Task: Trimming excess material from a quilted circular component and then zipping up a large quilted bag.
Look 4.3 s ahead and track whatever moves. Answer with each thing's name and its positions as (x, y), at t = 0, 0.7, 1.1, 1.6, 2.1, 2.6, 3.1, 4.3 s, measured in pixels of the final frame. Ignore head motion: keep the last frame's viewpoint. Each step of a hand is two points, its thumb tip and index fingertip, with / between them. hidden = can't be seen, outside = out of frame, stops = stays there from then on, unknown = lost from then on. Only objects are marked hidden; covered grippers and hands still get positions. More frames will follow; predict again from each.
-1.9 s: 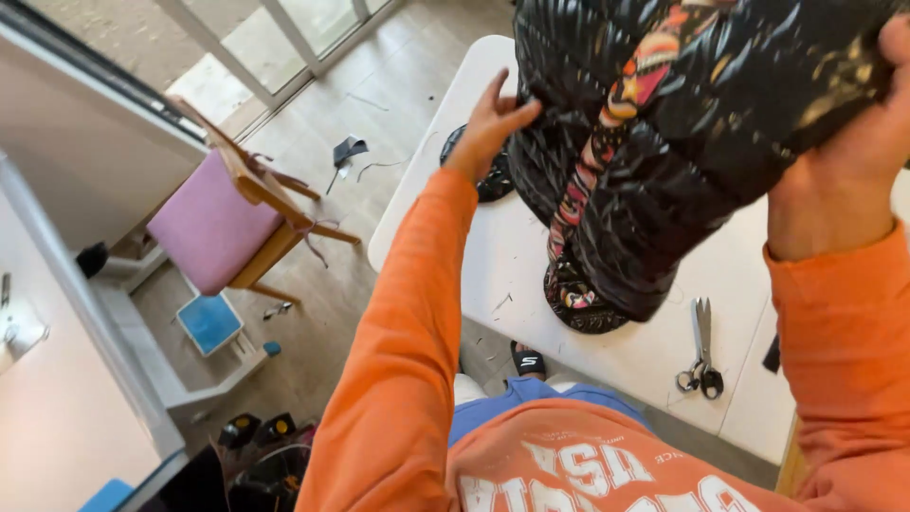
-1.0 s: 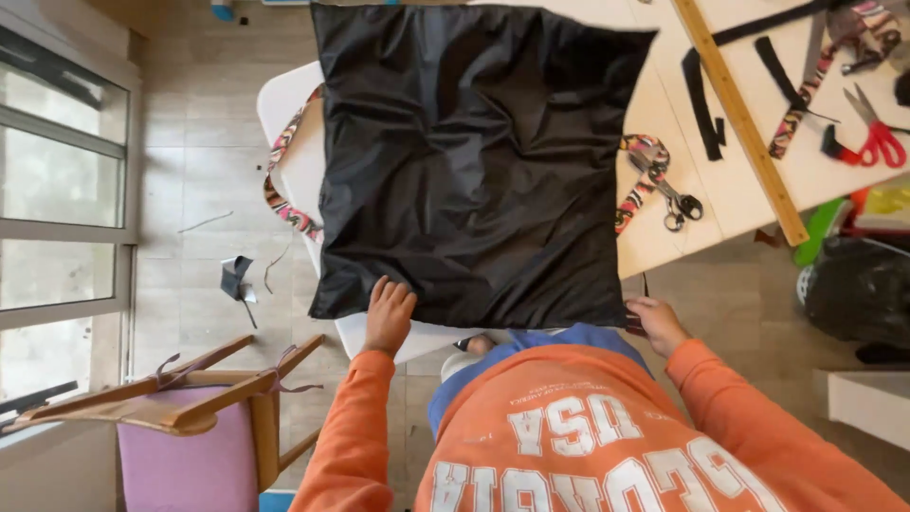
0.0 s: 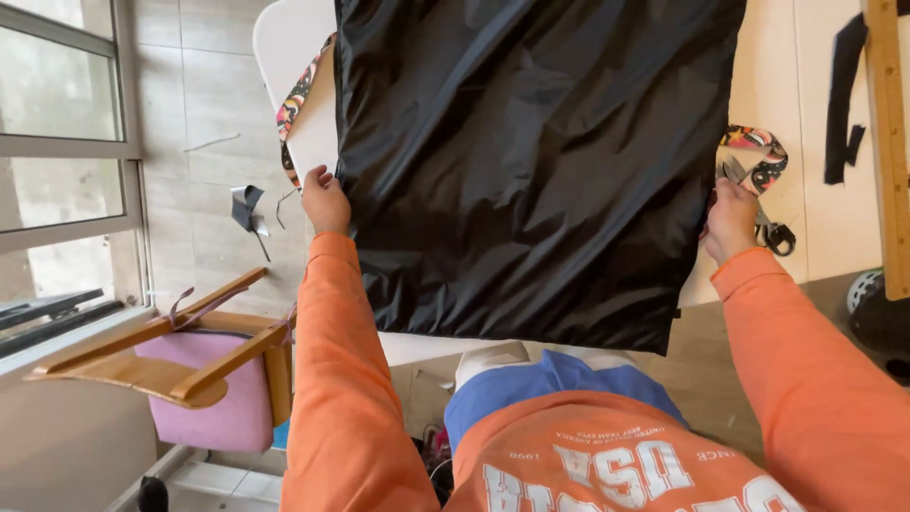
black quilted bag with patterned handles: (526, 164) (489, 154) (495, 124) (531, 203) (575, 219) (590, 226) (608, 202) (643, 206)
left hand: (329, 181)/(326, 169) (371, 135)/(371, 121) (472, 148)/(471, 155) (484, 266)/(493, 249) (523, 287)/(524, 273) (647, 180)/(662, 137) (646, 207)/(651, 184) (690, 110)/(689, 100)
right hand: (722, 180)/(730, 203) (597, 145)/(623, 106) (488, 181)/(481, 171) (516, 310)/(511, 306) (586, 305)/(581, 299) (585, 321)/(567, 306) outside outside

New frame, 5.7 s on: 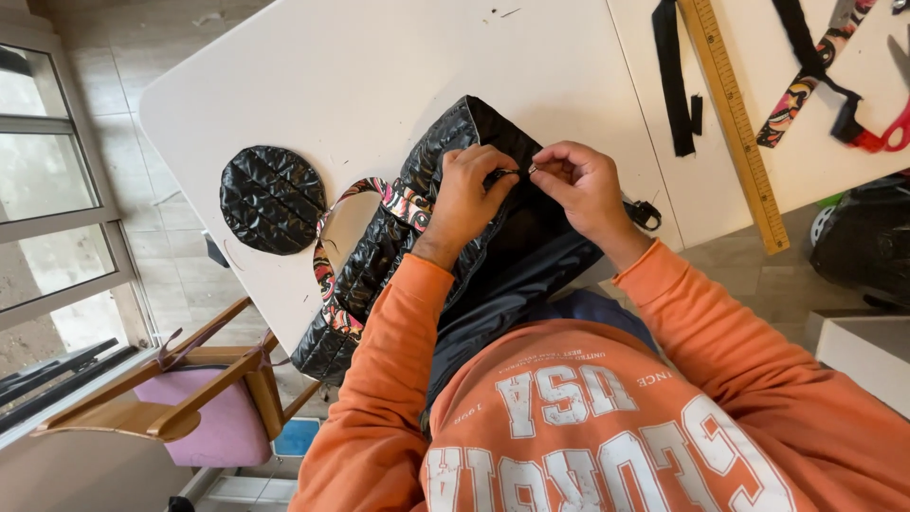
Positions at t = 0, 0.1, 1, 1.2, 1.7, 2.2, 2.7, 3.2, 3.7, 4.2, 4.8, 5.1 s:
black quilted bag with patterned handles: (448, 263) (447, 266) (448, 257) (449, 257) (453, 255) (460, 248) (494, 218) (489, 237) (429, 274) (390, 319) (380, 321) (379, 322)
metal zipper slider: (529, 169) (526, 171) (526, 176) (526, 176) (527, 176) (531, 174) (520, 176) (490, 176) (365, 156) (351, 222) (407, 255) (415, 266)
left hand: (520, 175)/(515, 170) (521, 174)/(518, 171) (524, 183)/(521, 177) (525, 182)/(522, 178) (527, 181)/(525, 178) (523, 177)/(522, 174) (508, 177)/(507, 179) (482, 173)/(481, 175) (355, 154)/(353, 157) (349, 218)/(346, 215) (403, 252)/(403, 242) (411, 260)/(412, 252)
right hand: (530, 174)/(535, 158) (526, 174)/(534, 164) (526, 176)/(529, 171) (526, 178)/(529, 172) (531, 178)/(531, 173) (538, 160)/(539, 150) outside (646, 214)/(621, 207) (554, 258)/(555, 259) (507, 371)/(489, 379) (439, 260)/(434, 242) (433, 268)/(427, 233)

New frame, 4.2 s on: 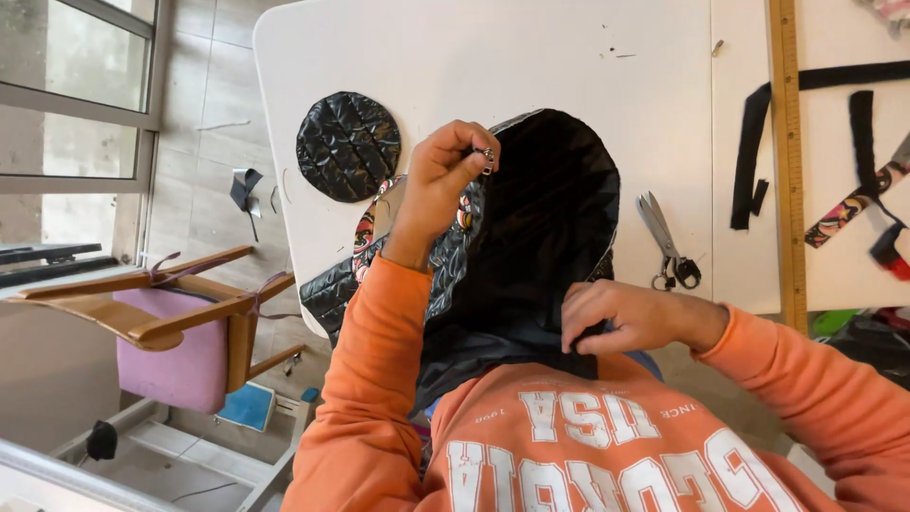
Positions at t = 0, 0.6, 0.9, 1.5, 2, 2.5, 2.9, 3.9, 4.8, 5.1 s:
black quilted bag with patterned handles: (483, 263) (467, 265) (466, 265) (463, 272) (463, 273) (465, 271) (466, 271) (474, 260) (473, 253) (485, 246)
metal zipper slider: (488, 159) (524, 208) (530, 219) (533, 227) (539, 232) (543, 232) (548, 232) (586, 267) (603, 245) (581, 252)
left hand: (489, 154)/(485, 152) (516, 206)/(520, 197) (520, 216)/(524, 209) (519, 221)/(527, 221) (524, 224)/(530, 222) (530, 223)/(536, 221) (538, 224)/(542, 223) (574, 253)/(598, 217) (602, 254)/(610, 231) (574, 263)/(579, 240)
right hand: (573, 349)/(553, 352) (545, 225)/(545, 208) (537, 230)/(545, 195) (537, 237)/(548, 198) (541, 236)/(547, 197) (544, 231)/(542, 222) (546, 224)/(547, 224) (585, 268)/(568, 256) (606, 252)/(608, 246) (636, 240)/(642, 228)

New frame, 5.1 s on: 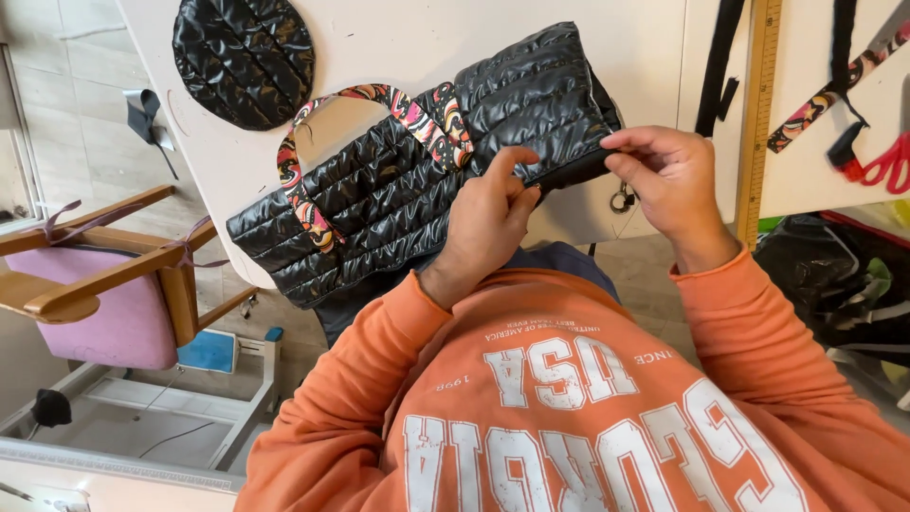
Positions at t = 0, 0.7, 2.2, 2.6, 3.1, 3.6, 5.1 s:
black quilted bag with patterned handles: (427, 178) (473, 155) (465, 145) (459, 138) (407, 149) (400, 153) (414, 160)
metal zipper slider: (541, 173) (499, 194) stops
metal zipper slider: hidden hidden hidden (361, 268) (298, 307) (295, 298) (324, 313)
left hand: (530, 192)/(534, 165) (313, 249)/(286, 242) (367, 346)/(330, 342) (349, 305)/(335, 298) (308, 305)/(306, 302) (300, 303)/(300, 294) (326, 318)/(324, 315)
right hand: (600, 158)/(607, 144) (684, 97)/(697, 77) outside (365, 268)/(354, 257) (300, 306)/(291, 303) (295, 295)/(284, 292) (318, 270)/(301, 279)

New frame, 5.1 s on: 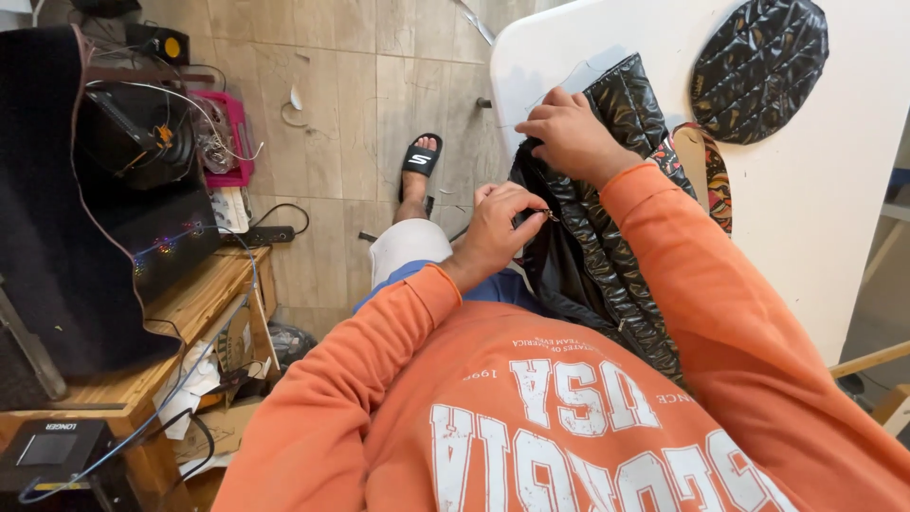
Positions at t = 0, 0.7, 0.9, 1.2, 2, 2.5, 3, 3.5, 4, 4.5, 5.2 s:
black quilted bag with patterned handles: (611, 220) (625, 251) stops
metal zipper slider: (550, 215) (583, 212) (592, 216) (597, 222) (595, 230) stops
left hand: (542, 215)/(544, 212) (574, 210)/(576, 207) (584, 214)/(583, 213) (589, 219)/(589, 220) (589, 227)/(587, 227) (590, 229)/(591, 229) (596, 222)/(594, 226) (597, 222)/(594, 231) (596, 222)/(595, 228) (590, 220)/(590, 221) (610, 214)/(590, 223)
right hand: (536, 156)/(517, 129) (605, 216)/(609, 206) (607, 222)/(615, 197) (608, 230)/(614, 200) (606, 236)/(594, 219) (602, 233)/(600, 229) (605, 230)/(602, 218) (600, 225)/(602, 227) (601, 220)/(602, 228) (604, 227)/(601, 211) (608, 218)/(617, 204)

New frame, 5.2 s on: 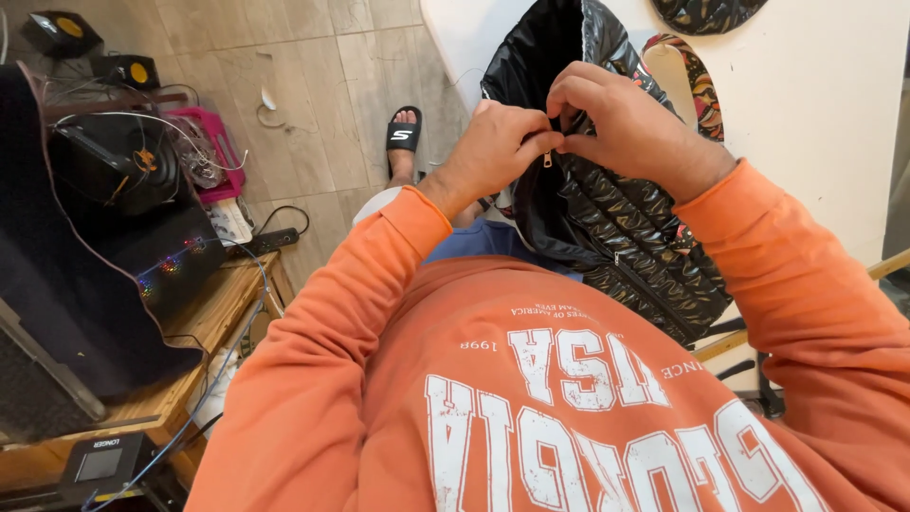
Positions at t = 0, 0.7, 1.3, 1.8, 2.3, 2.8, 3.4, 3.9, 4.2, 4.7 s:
black quilted bag with patterned handles: (611, 185) (645, 175) (643, 174) (651, 179) (650, 178) (625, 195) stops
metal zipper slider: (547, 155) (553, 151) (558, 147) (562, 145) (562, 150) (563, 163) stops
left hand: (561, 134)/(544, 150) (575, 118)/(562, 133) (565, 119)/(559, 138) (575, 126)/(560, 136) (557, 142)/(571, 139) (559, 156)/(537, 138) (557, 152)/(541, 152) (562, 150)/(543, 143) (560, 156)/(543, 145) (561, 153)/(559, 149)
right hand: (556, 138)/(558, 118) (565, 146)/(562, 147) (570, 153)/(563, 152) (570, 160)/(564, 153) (577, 152)/(573, 147) (579, 161)/(561, 129) (567, 157)/(570, 148) (566, 159)/(567, 157) (564, 154)/(564, 156) (575, 166)/(573, 138)

